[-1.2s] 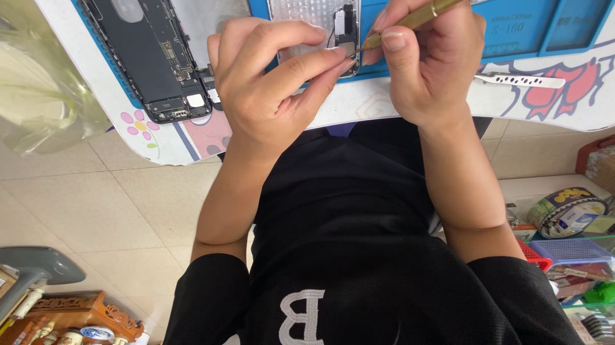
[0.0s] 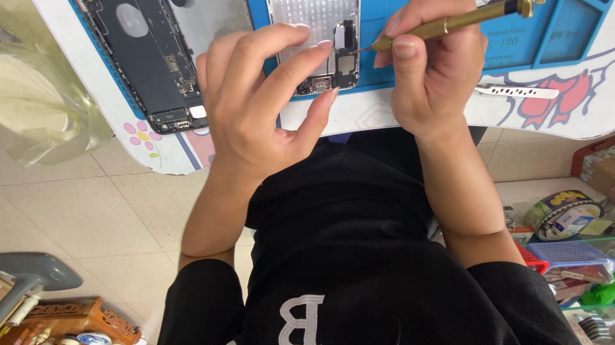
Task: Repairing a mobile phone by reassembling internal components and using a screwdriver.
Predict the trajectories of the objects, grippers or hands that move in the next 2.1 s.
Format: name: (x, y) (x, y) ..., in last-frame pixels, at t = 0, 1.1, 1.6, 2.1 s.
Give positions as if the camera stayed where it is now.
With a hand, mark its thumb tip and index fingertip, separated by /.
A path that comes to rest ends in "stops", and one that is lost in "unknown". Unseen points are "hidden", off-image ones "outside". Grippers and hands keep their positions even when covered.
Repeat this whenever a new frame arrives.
gold precision screwdriver: (445, 26) (421, 25) (421, 35) (413, 44)
left hand: (333, 92)/(323, 48) (330, 61)/(333, 16) stops
right hand: (401, 36)/(405, 23) (367, 39)/(392, 20) (364, 51)/(393, 26) (354, 56)/(388, 27)

